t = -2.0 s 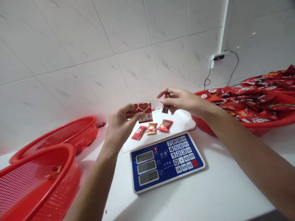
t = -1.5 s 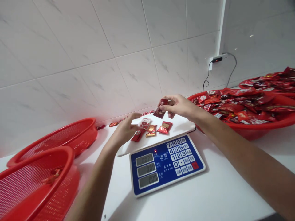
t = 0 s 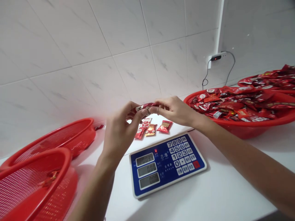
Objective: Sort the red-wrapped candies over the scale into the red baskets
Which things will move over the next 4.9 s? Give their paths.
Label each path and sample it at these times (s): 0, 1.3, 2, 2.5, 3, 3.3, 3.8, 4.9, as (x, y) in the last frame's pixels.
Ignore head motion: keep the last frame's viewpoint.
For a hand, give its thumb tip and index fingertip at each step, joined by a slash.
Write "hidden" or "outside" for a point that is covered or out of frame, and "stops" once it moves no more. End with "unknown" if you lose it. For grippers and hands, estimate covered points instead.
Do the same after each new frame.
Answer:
slim dark red candy: (147, 106) (157, 116) (159, 120) stops
maroon candy packet: hidden hidden hidden hidden (184, 83) (145, 97) (153, 93) (145, 108)
maroon candy packet with gold print: hidden hidden hidden hidden (201, 101) (165, 113) (175, 113) (176, 124)
slim red candy: hidden hidden hidden hidden hidden hidden (140, 110) (145, 126)
left hand: (145, 109)/(142, 114) (156, 115)/(147, 127) (138, 106)/(129, 127) (144, 110)/(139, 124) (133, 100)/(133, 109) (136, 103)/(136, 107) (147, 109)/(144, 109) (152, 110)/(145, 109)
right hand: (146, 109)/(153, 114) (175, 95)/(176, 98) unknown

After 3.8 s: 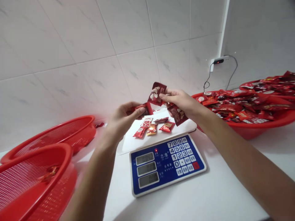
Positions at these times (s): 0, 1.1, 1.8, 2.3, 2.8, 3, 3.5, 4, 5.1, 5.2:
maroon candy packet: (157, 94) (149, 108) (146, 108) (148, 113) (141, 107) (142, 107) (151, 113) (133, 109) hidden hidden
maroon candy packet with gold print: (178, 114) (178, 125) (180, 120) (180, 119) (178, 119) (178, 115) (175, 124) (176, 113) (164, 111) (163, 109)
slim red candy: (143, 109) (148, 126) (148, 126) (148, 126) (148, 126) (148, 126) (148, 126) (148, 126) hidden hidden
small orange-red candy: hidden (159, 116) (161, 104) (162, 105) (153, 136) stops
left hand: (151, 109)/(147, 109) (155, 110)/(148, 109) (148, 111)/(143, 111) (151, 113)/(147, 113) (145, 108)/(139, 108) (146, 109)/(140, 108) (154, 114)/(147, 117) (135, 111)/(131, 120) (167, 118)/(163, 127) (164, 116)/(161, 124)
right hand: (157, 97)/(155, 99) (150, 110)/(146, 111) (158, 106)/(158, 109) (161, 106)/(160, 111) (156, 101)/(157, 101) (158, 93)/(156, 96) (149, 109)/(152, 109) (161, 95)/(164, 96) (162, 87)/(157, 95) (163, 82)/(157, 96)

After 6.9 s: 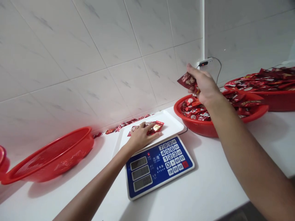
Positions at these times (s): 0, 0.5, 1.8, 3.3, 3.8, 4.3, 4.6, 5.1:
red candy with gold label: (157, 126) (155, 129) (143, 119) (143, 137) hidden hidden hidden hidden
maroon candy packet with gold print: (187, 80) (183, 83) (176, 91) (171, 98) (155, 114) (148, 119) (146, 115) hidden
small orange-red candy: (138, 144) (137, 145) (132, 146) (134, 148) hidden hidden hidden hidden
left hand: (161, 133)/(157, 123) (148, 125)/(144, 119) (145, 121)/(141, 119) (140, 138)/(136, 131) unknown
right hand: (185, 65)/(188, 75) (178, 69)/(183, 79) (166, 79)/(173, 87) (161, 89)/(169, 96) (148, 110)/(154, 115) (148, 120)/(146, 121) (148, 117)/(146, 117) (145, 114)/(143, 115)

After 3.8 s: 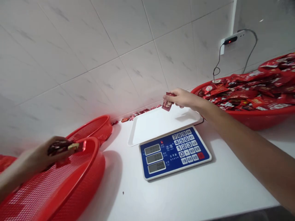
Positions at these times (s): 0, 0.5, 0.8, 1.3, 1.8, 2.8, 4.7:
maroon candy packet with gold print: (168, 101) (161, 107) (160, 102) hidden hidden hidden hidden
small red and white candy: hidden hidden hidden (158, 103) (156, 108) (156, 116) (156, 116)
small red candy with gold marks: hidden hidden hidden hidden hidden (157, 105) (152, 122)
right hand: (162, 97)/(168, 103) (161, 107)/(160, 109) (162, 104)/(160, 104) (159, 101)/(156, 103) (161, 110)/(155, 106) (155, 101)/(152, 108) unknown

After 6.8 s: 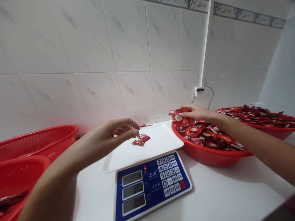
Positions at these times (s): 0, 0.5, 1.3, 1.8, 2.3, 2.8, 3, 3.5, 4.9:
large square red packet: (183, 114) (161, 118) (153, 142) stops
small red candy with white circle: (178, 117) (147, 147) (147, 147) hidden hidden hidden hidden hidden hidden
long red packet with round emblem: hidden hidden hidden hidden (191, 130) (184, 109) (163, 105) (161, 102) (177, 108)
red packet with yellow stripes: hidden hidden hidden hidden hidden (197, 121) (173, 125) (165, 120) (172, 122)
dark red and white candy: hidden hidden hidden hidden hidden (186, 118) (161, 115) (136, 140) (133, 150)
left hand: (141, 133)/(141, 135) (132, 132)/(133, 131) (137, 128)/(136, 129) (134, 127)/(133, 129) (132, 127)/(131, 128) (132, 128)/(132, 130) (132, 125)/(131, 126) (136, 132)/(134, 131) (136, 143)/(131, 139)
right hand: (177, 116)/(176, 115) (159, 113)/(160, 109) (158, 111)/(156, 113) (180, 93)/(176, 94) (195, 129)/(195, 125) (186, 118)/(188, 119) (162, 115)/(161, 115) (159, 110)/(160, 111) (172, 110)/(172, 113)

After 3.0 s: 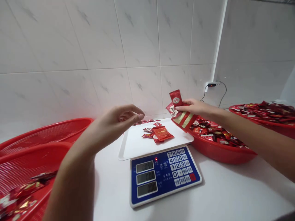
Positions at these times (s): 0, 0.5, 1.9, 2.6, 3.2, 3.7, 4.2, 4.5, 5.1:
long red packet with round emblem: (176, 99) (174, 96) (189, 102) (188, 103) (164, 120) (155, 134) (155, 134) (155, 134) hidden
red packet with yellow stripes: (184, 119) (176, 114) (182, 117) (182, 118) (184, 115) (185, 112) (191, 115) (187, 115) (160, 119)
dark red and white candy: (172, 109) (148, 132) (145, 141) (147, 140) (139, 141) (126, 128) (130, 129) (136, 120) (151, 127)
left hand: (147, 116)/(145, 118) (148, 124)/(145, 124) (147, 135)/(143, 132) (156, 118)/(150, 115) (138, 144)/(138, 138) (129, 132)/(124, 128) (133, 132)/(127, 128) (139, 126)/(134, 118) (158, 135)/(153, 137)
right hand: (174, 109)/(172, 109) (170, 104)/(171, 105) (183, 105)/(183, 108) (182, 106)/(181, 108) (170, 116)/(167, 118) (179, 106)/(179, 104) (190, 106)/(190, 106) (187, 109)/(186, 106) (162, 114)/(160, 109)

